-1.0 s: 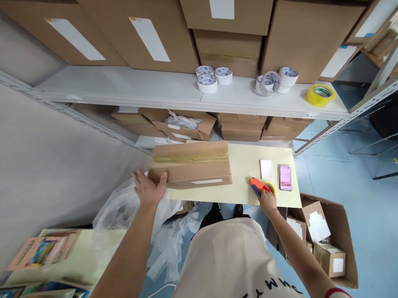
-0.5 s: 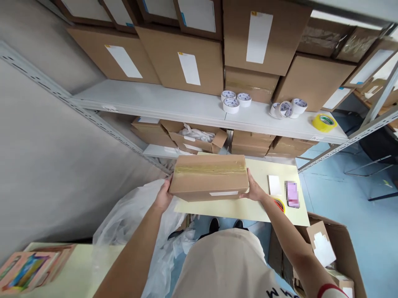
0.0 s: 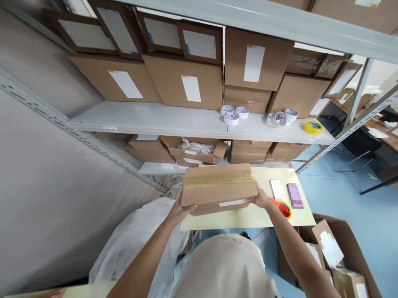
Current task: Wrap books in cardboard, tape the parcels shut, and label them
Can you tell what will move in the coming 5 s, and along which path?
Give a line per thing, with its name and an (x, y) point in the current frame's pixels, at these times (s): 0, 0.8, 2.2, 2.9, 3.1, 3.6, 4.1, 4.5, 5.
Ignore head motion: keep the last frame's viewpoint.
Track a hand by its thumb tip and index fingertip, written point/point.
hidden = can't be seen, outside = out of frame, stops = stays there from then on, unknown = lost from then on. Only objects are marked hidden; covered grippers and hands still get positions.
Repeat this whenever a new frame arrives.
taped cardboard parcel: (219, 188) (225, 193) (247, 183) (245, 196) (244, 194) (247, 194) (240, 187) (234, 183) (231, 184)
orange and blue tape dispenser: (282, 209) (282, 209) (283, 212) (275, 226) (269, 233) (262, 237) (260, 226) (259, 182) (258, 206)
left hand: (197, 204)/(192, 190) (207, 190)/(203, 176) (260, 189)/(254, 177) (256, 194)/(253, 192) (252, 193)/(249, 193) (257, 199)/(256, 197) (247, 200)/(247, 194) (248, 179)/(249, 166) (251, 184)/(253, 166)

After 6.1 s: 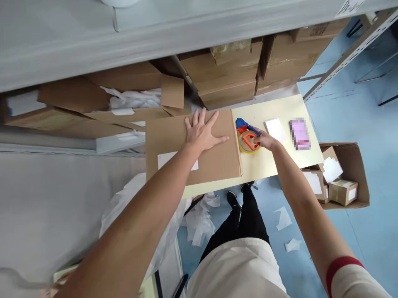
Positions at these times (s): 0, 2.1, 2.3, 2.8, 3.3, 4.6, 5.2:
taped cardboard parcel: (193, 149) (207, 146) (204, 144) (197, 140) (196, 139) (197, 145) (197, 145)
orange and blue tape dispenser: (248, 137) (253, 176) (255, 138) (251, 127) (240, 185) (198, 168) outside
left hand: (227, 141)/(217, 112) (212, 126)/(188, 103) (197, 134)/(166, 119) (236, 158)/(220, 130) (236, 153)/(219, 128) (199, 188)/(188, 155) outside
right hand: (254, 141)/(247, 127) (254, 185)/(256, 166) (259, 143)/(254, 133) (258, 137)/(249, 124) (251, 190)/(241, 175) (237, 197)/(252, 157) outside

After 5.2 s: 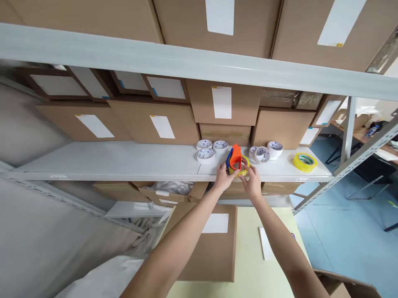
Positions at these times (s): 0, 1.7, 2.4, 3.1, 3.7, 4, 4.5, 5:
taped cardboard parcel: (205, 242) (206, 250) (209, 250) (193, 253) (199, 248) stops
stack of white labels: (267, 243) (267, 243) (267, 243) (267, 243) (267, 243) (267, 243) (267, 243) (275, 236)
left hand: (237, 170)/(232, 163) (166, 258)/(167, 237) (185, 266)/(191, 240) (245, 285)/(251, 264) (276, 273)/(270, 267) (272, 268)/(267, 267) (271, 261)/(269, 260) (275, 246)/(278, 251)
right hand: (240, 173)/(242, 165) (232, 281)/(246, 245) (218, 280)/(235, 241) (251, 264)/(256, 233) (275, 256)/(267, 239) (279, 255)/(270, 246) (281, 252)/(275, 251) (280, 246)/(278, 250)

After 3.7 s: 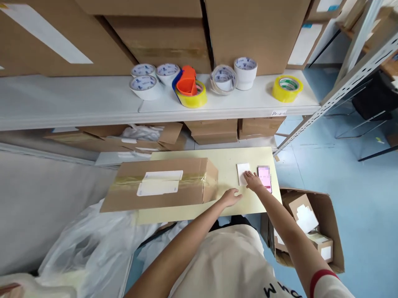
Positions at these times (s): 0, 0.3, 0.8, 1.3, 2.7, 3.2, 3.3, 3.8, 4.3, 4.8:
white adhesive label: hidden hidden hidden (242, 173) (234, 166) (231, 152) (234, 152) (227, 182) (173, 231) (135, 256)
left hand: (242, 197)/(239, 193) (240, 193)/(238, 193) (240, 189)/(240, 188) (242, 180)/(245, 183) (242, 163)/(240, 170) (234, 144)/(234, 147) (234, 142)/(234, 144) (214, 191)/(220, 179) (156, 245)/(175, 227) (106, 290)/(138, 265)
right hand: (246, 186)/(241, 175) (250, 185)/(244, 180) (251, 183)/(247, 183) (249, 179)/(247, 182) (242, 175)/(240, 171) (248, 173)/(250, 164) (247, 171)/(254, 160) (227, 191)/(233, 181) (171, 240)/(168, 232) (141, 268)/(147, 254)

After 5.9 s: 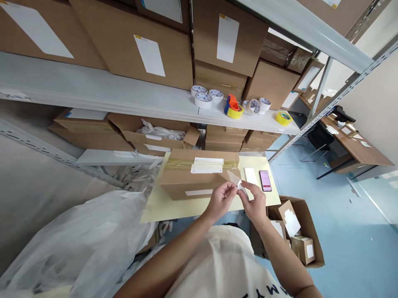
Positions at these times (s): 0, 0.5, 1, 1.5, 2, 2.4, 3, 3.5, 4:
white adhesive label: (235, 180) (252, 180) (257, 192) (260, 189) (262, 185) (263, 186) (266, 182) (267, 187) (268, 182)
left hand: (240, 188)/(236, 193) (260, 187)/(254, 193) (273, 196)/(267, 203) (274, 196)/(269, 203) (275, 194)/(271, 200) (272, 193)/(267, 198) (272, 192)/(266, 194) (261, 186)/(255, 191) (254, 176)/(244, 180)
right hand: (239, 190)/(238, 186) (257, 191)/(254, 187) (269, 200)/(265, 200) (273, 199)/(268, 199) (274, 194)/(269, 195) (274, 193)/(268, 196) (272, 191)/(268, 194) (279, 186)/(274, 190) (286, 184)/(282, 188)

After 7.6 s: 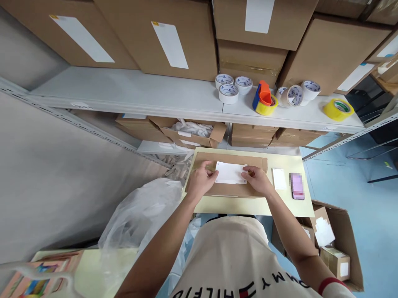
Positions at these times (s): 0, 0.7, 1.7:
left hand: (217, 171)/(213, 163) (226, 181)/(230, 165) (205, 169)/(194, 161)
right hand: (242, 173)/(242, 170) (229, 183)/(233, 167) (259, 174)/(271, 167)

